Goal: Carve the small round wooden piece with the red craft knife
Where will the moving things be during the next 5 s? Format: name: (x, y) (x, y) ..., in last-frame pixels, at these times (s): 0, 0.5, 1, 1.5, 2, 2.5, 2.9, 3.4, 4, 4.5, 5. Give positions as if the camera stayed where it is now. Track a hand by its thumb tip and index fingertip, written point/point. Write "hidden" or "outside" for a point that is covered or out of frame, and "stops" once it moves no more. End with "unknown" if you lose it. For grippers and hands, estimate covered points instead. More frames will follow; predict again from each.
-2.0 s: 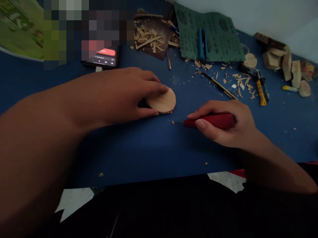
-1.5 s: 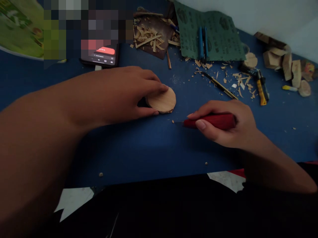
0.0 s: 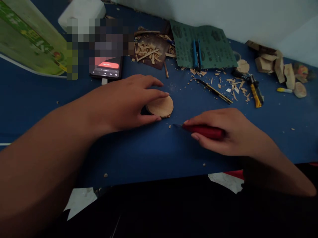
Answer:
red craft knife: (200, 131) (200, 127) (196, 129) (188, 133) (192, 133) (199, 127) (196, 131) (188, 132) (185, 132) stops
left hand: (158, 113)/(168, 97) (167, 114)/(170, 110) (162, 108)/(163, 110) (159, 102)/(162, 102) (155, 98)/(159, 98) (158, 100)/(162, 99) (158, 101)/(164, 102) (158, 98)/(163, 97) (162, 96)/(166, 92) stops
right hand: (196, 140)/(185, 129) (193, 133)/(191, 127) (194, 137)/(186, 130) (183, 137)/(183, 134) (186, 137)/(189, 138) (194, 131)/(189, 130) (189, 132)/(186, 133) (186, 134)/(190, 137) (186, 133)/(187, 133) (184, 134)/(186, 132) (184, 134)/(185, 132)

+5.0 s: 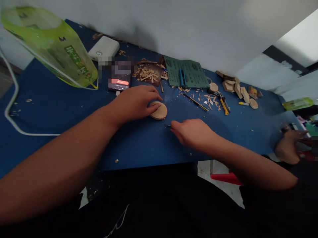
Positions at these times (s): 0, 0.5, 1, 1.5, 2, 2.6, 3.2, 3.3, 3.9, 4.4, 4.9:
small round wooden disc: (158, 110) (158, 110) (158, 111) (159, 111) (159, 111) (152, 98) (147, 82) (150, 84) (160, 115) stops
red craft knife: (175, 130) (176, 129) (186, 127) (188, 124) (193, 117) (179, 133) (194, 103) (198, 106) (189, 114) (185, 124) (184, 125)
left hand: (159, 105)/(161, 103) (159, 105)/(161, 103) (158, 105)/(159, 103) (160, 106)/(161, 104) (160, 106)/(161, 103) (157, 107)/(157, 88) (156, 89)/(145, 73) (158, 92)/(149, 76) (159, 124)/(168, 110) stops
right hand: (175, 131)/(175, 130) (175, 131)/(176, 130) (186, 126)/(174, 126) (189, 124)/(179, 122) (192, 118)/(185, 116) (173, 123)/(163, 130) (191, 101)/(183, 102) (200, 98)/(192, 100) (183, 117)/(182, 115) (184, 127)/(178, 123) (183, 127)/(177, 124)

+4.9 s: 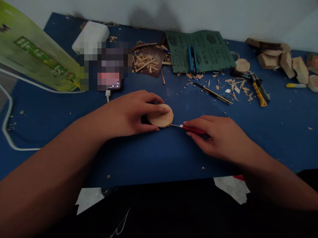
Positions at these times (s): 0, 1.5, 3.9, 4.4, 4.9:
red craft knife: (193, 130) (184, 113) (180, 126) (175, 121) (192, 119)
left hand: (158, 127)/(170, 111) (158, 127)/(168, 118) unknown
right hand: (192, 133)/(184, 127) (185, 117)/(186, 118) (184, 134)/(182, 126) (183, 121)/(179, 119) (187, 126)/(190, 121)

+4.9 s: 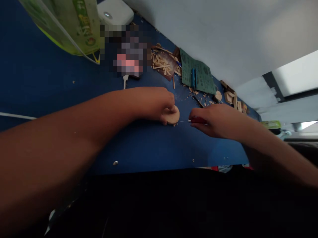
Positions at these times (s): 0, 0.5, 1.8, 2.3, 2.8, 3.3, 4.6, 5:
small round wooden disc: hidden (168, 114) (167, 112) (169, 110) (166, 112) (166, 109) (167, 104) (167, 104)
red craft knife: (197, 120) (195, 125) (188, 128) (188, 127) (188, 127) (195, 122) (211, 119) (211, 119)
right hand: (194, 125)/(194, 122) (190, 129)/(187, 120) (190, 131)/(183, 123) (190, 132)/(183, 123) (190, 132)/(183, 122) (192, 128)/(190, 116) (210, 120)/(213, 117) (210, 121)/(212, 118)

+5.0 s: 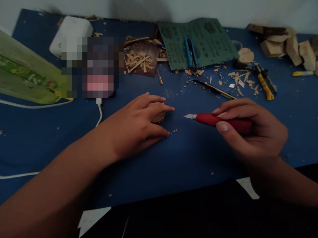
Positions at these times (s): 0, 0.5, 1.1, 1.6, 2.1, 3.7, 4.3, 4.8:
red craft knife: (219, 121) (216, 124) (211, 123) (205, 120) (198, 137) (194, 146) (190, 150) (181, 154)
left hand: (161, 134)/(168, 137) (162, 131)/(165, 134) (165, 135)/(166, 137) (160, 127)/(166, 126) (144, 102)/(149, 97) (153, 109)/(155, 108) (153, 108)/(156, 106) unknown
right hand: (218, 123)/(220, 120) (214, 125)/(216, 123) (210, 129)/(212, 125) (205, 131)/(215, 127) (196, 141)/(189, 132) (191, 153)/(184, 143) (188, 159)/(190, 157) (181, 157)/(186, 154)

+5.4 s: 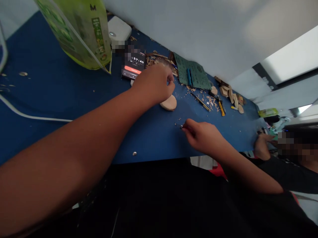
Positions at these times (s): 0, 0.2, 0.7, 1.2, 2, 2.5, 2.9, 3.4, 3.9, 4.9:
red craft knife: (187, 129) (190, 129) (195, 118) (197, 107) (198, 108) (196, 109) (199, 107) (198, 108) (190, 126) (198, 120)
left hand: (171, 83)/(172, 82) (170, 87)/(172, 86) (173, 90)/(174, 89) (174, 121)/(175, 122) (176, 121)/(174, 123) (175, 120)/(173, 122) (181, 117)/(177, 118) (182, 110)/(182, 110) (172, 90)/(171, 87) (182, 92)/(186, 87)
right hand: (185, 130)/(186, 130) (184, 129)/(185, 131) (191, 117)/(190, 118) (195, 105)/(193, 106) (196, 107)/(193, 108) (194, 108)/(191, 109) (198, 105)/(195, 107) (197, 106)/(194, 107) (188, 129)/(183, 127) (198, 119)/(193, 117)

